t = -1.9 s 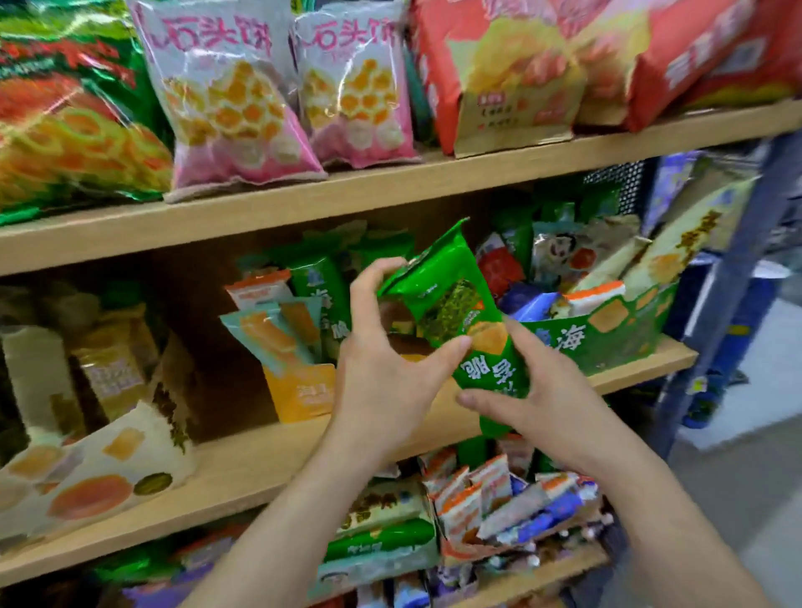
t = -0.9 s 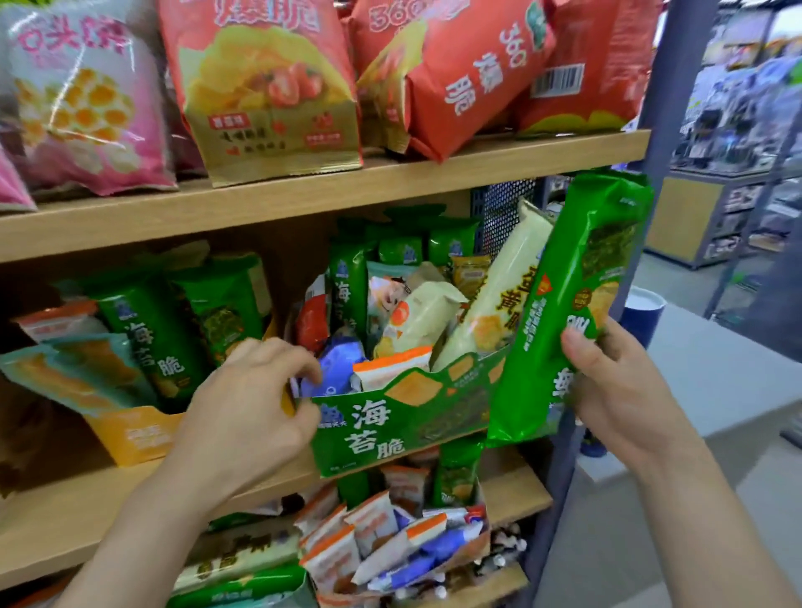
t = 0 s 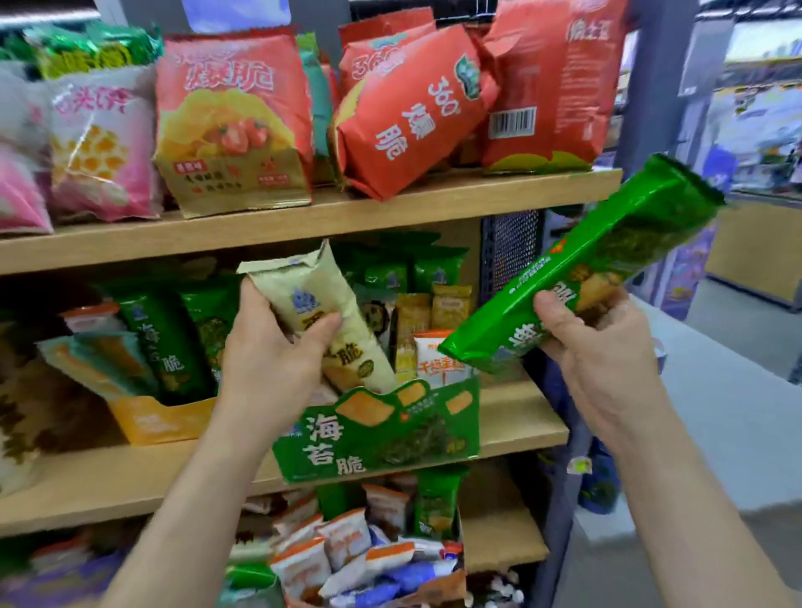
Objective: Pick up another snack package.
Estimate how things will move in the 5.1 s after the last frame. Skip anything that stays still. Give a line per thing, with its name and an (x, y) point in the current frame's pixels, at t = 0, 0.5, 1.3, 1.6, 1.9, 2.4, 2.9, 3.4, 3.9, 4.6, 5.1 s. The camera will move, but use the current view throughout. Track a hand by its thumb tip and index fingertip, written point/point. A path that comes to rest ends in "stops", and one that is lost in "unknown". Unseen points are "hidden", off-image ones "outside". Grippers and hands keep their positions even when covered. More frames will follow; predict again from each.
green seaweed crisp packet: (583, 270) (428, 276) (403, 327) (410, 328) (407, 324) (440, 334) (450, 323) stops
cream egg-yolk crisp packet: (326, 320) (338, 315) (327, 273) (386, 314) stops
white and orange cake packet: (441, 356) (446, 356) (452, 355) (455, 359) (462, 316) (591, 324) (439, 437) (431, 435) (449, 532) outside outside
white and orange cake packet: (308, 385) (308, 385) (308, 385) (308, 385) (308, 385) (308, 385) (312, 389) (282, 386) outside outside outside
left hand: (337, 313)/(303, 287) (360, 310)/(271, 246) (405, 328)/(388, 259) (411, 327)/(397, 256) (423, 343)/(392, 249) (412, 341)/(435, 261) (311, 381)/(315, 372) (216, 362)/(230, 348) (217, 490)/(225, 518) outside/(365, 586) outside/(407, 591)
right hand: (540, 292)/(557, 279) (415, 314)/(445, 268) (447, 350)/(448, 340) (453, 330)/(458, 335) (481, 273)/(490, 280) (683, 303)/(686, 305) (472, 358)/(473, 370) (463, 358)/(466, 369) (457, 417)/(453, 421) (394, 578)/(400, 578) outside

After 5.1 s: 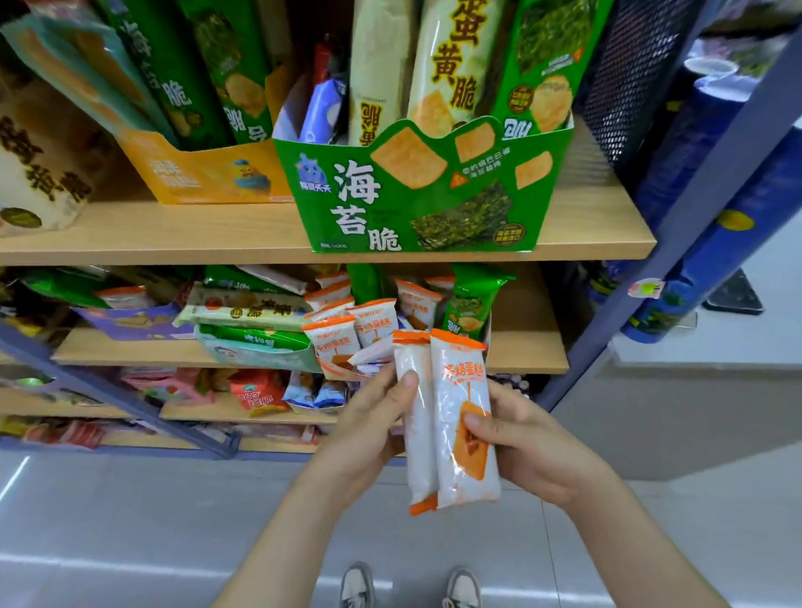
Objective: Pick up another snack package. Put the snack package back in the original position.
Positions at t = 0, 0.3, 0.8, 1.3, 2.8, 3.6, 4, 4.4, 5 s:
white and orange cake packet: (464, 420) (487, 397) (468, 425) (511, 390) (546, 356) (479, 309) (426, 303) stops
white and orange cake packet: (417, 420) (413, 403) (498, 423) (539, 387) (573, 350) (508, 294) (475, 298) (475, 298) hidden
green seaweed crisp packet: (472, 301) (472, 301) (472, 301) (472, 301) (439, 307) (389, 339) (390, 329) (410, 332) (407, 355)
left hand: (428, 378)/(431, 364) (401, 382)/(414, 368) (462, 383)/(457, 352) (405, 350)/(409, 326) (454, 334)/(426, 302) (406, 366)/(370, 339) (405, 363)/(367, 319) (447, 359)/(383, 298) (430, 395)/(409, 337)
right hand: (456, 427)/(434, 386) (476, 399)/(464, 368) (457, 408)/(455, 377) (495, 409)/(504, 364) (526, 362)/(539, 340) (464, 321)/(493, 292) (467, 341)/(477, 286) (401, 373)/(398, 294) (413, 294)/(392, 295)

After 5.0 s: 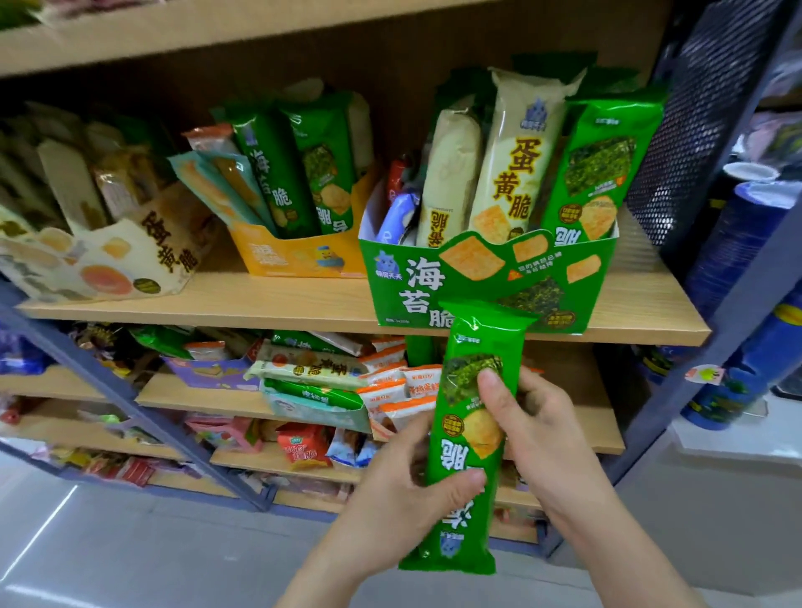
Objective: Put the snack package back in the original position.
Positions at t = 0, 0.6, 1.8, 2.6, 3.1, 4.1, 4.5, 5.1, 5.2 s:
green seaweed crisp packet: (469, 432) (282, 317) (248, 180) (230, 178) (217, 187) (205, 198) stops
left hand: (489, 474)/(468, 413) (244, 376)/(244, 322) (170, 220)/(165, 191) (174, 175)/(163, 149) (178, 181)/(71, 79) (301, 386)/(320, 375) (392, 433)/(393, 417) (411, 372)/(430, 348) (424, 360)/(436, 341)
right hand: (477, 377)/(455, 375) (235, 306)/(290, 233) (191, 188)/(229, 122) (182, 199)/(223, 133) (198, 235)/(239, 167) (448, 424)/(435, 408) (465, 446)/(462, 447) (426, 426)/(466, 380) (419, 429)/(443, 376)

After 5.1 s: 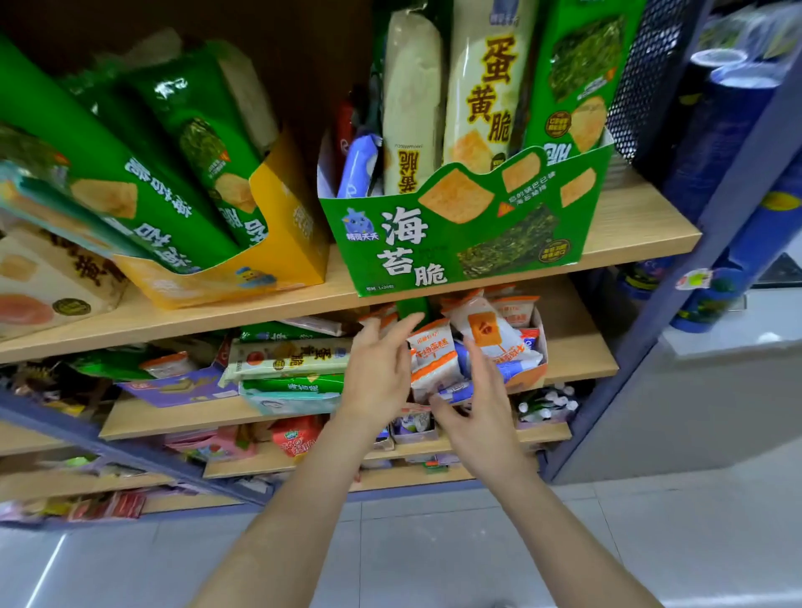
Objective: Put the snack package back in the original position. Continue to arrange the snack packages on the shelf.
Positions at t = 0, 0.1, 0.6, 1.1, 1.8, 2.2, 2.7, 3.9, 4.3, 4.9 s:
green seaweed crisp packet: (414, 308) (414, 308) (414, 308) (414, 308) (408, 321) (539, 305) (540, 432) (485, 385) (410, 351) (216, 294)
left hand: (401, 340)/(416, 311) (413, 325)/(420, 303) (424, 373)/(421, 344) (437, 408)/(429, 370) (436, 397)/(430, 367) (414, 355)/(408, 336) (427, 415)/(416, 371) (511, 428)/(485, 387) (420, 404)/(391, 329) (7, 333)/outside
right hand: (429, 393)/(461, 336) (422, 398)/(436, 337) (427, 385)/(432, 346) (431, 371)/(444, 329) (411, 339)/(408, 291) (567, 339)/(623, 278) (529, 382)/(535, 356) (532, 338)/(495, 301) (386, 321)/(396, 255) (19, 322)/(87, 245)

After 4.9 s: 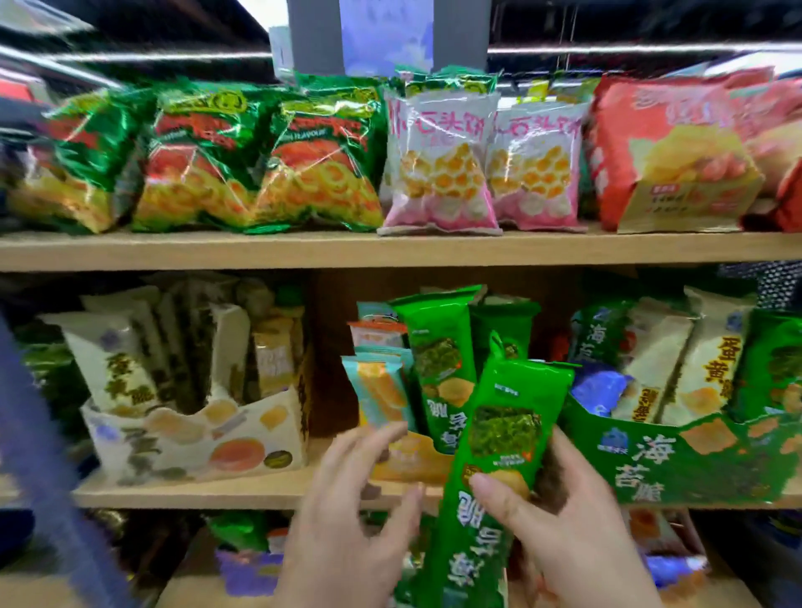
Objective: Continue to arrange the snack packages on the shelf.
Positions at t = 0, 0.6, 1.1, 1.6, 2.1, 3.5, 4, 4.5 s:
green seaweed crisp packet: (441, 364) (468, 354) (507, 293) outside outside outside outside outside
green seaweed crisp packet: (495, 483) (493, 423) (698, 403) outside outside outside outside hidden
small yellow snack packet: hidden hidden hidden hidden hidden outside (770, 399) outside
green seaweed crisp display box: (683, 458) (683, 458) (683, 458) (683, 458) (702, 453) (634, 490) stops
left hand: (432, 505)/(426, 431) (475, 363)/(446, 308) (545, 331)/(478, 214) outside (738, 445)/(724, 408) (800, 369)/(796, 338) (759, 371)/(755, 359) outside/(789, 372)
right hand: (464, 499)/(481, 434) (476, 416)/(495, 365) (658, 405)/(609, 388) outside outside outside outside outside

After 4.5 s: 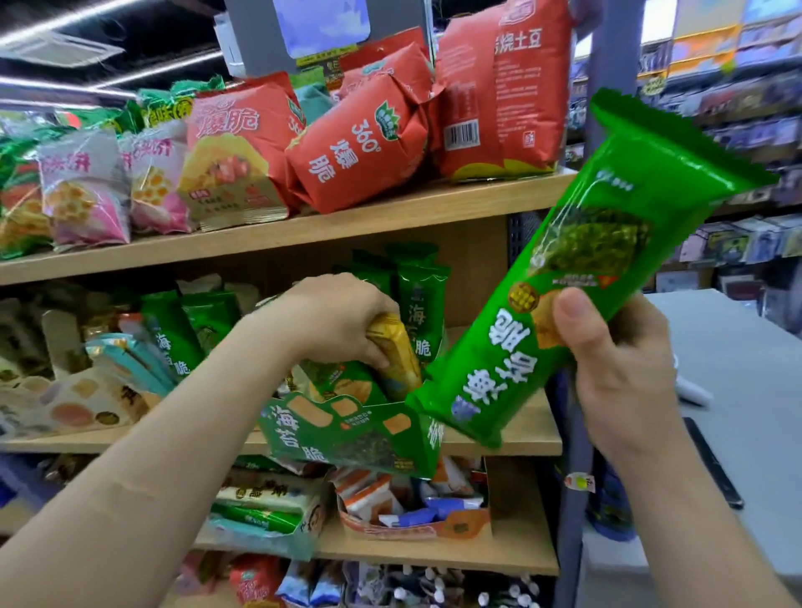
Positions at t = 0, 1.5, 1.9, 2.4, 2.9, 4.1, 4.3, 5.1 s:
green seaweed crisp packet: (576, 276) (503, 366) (481, 288) (404, 306) (399, 314) (304, 311) (294, 311) (294, 372)
green seaweed crisp packet: hidden (568, 320) (402, 334) (404, 294) (416, 285) (364, 302) (343, 282) (341, 361)
small yellow snack packet: (396, 355) (401, 334) (358, 361) (290, 372) (299, 342) (226, 343) (220, 342) (211, 391)
small yellow snack packet: hidden hidden hidden hidden (349, 347) hidden hidden (385, 333)
left hand: (394, 364)/(397, 334) (384, 366)/(366, 344) (347, 390)/(355, 356) (344, 373)/(345, 357) (344, 295)/(341, 253) (291, 289)/(241, 199) (282, 293)/(273, 231) (287, 390)/(296, 313)
right hand: (575, 293)/(535, 286) (498, 368)/(492, 332) (461, 306)/(460, 293) (396, 322)/(387, 299) (389, 329)/(381, 318) (373, 344)/(356, 249) (371, 336)/(344, 242) (382, 294)/(368, 285)

